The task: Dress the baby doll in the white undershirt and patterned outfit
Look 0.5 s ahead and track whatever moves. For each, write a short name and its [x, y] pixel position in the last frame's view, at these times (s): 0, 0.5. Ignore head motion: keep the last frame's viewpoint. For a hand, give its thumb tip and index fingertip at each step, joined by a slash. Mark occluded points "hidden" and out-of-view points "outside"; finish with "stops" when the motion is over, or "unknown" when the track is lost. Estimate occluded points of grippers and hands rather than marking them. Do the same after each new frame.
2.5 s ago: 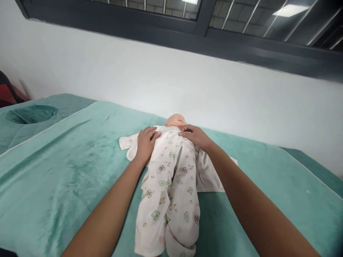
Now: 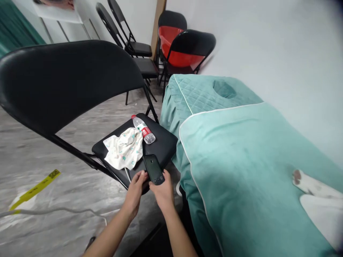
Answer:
black smartphone: [154, 169] [194, 246]
left hand: [144, 169]/[147, 170] [171, 194]/[192, 208]
right hand: [152, 184]/[161, 170] outside/[189, 232]

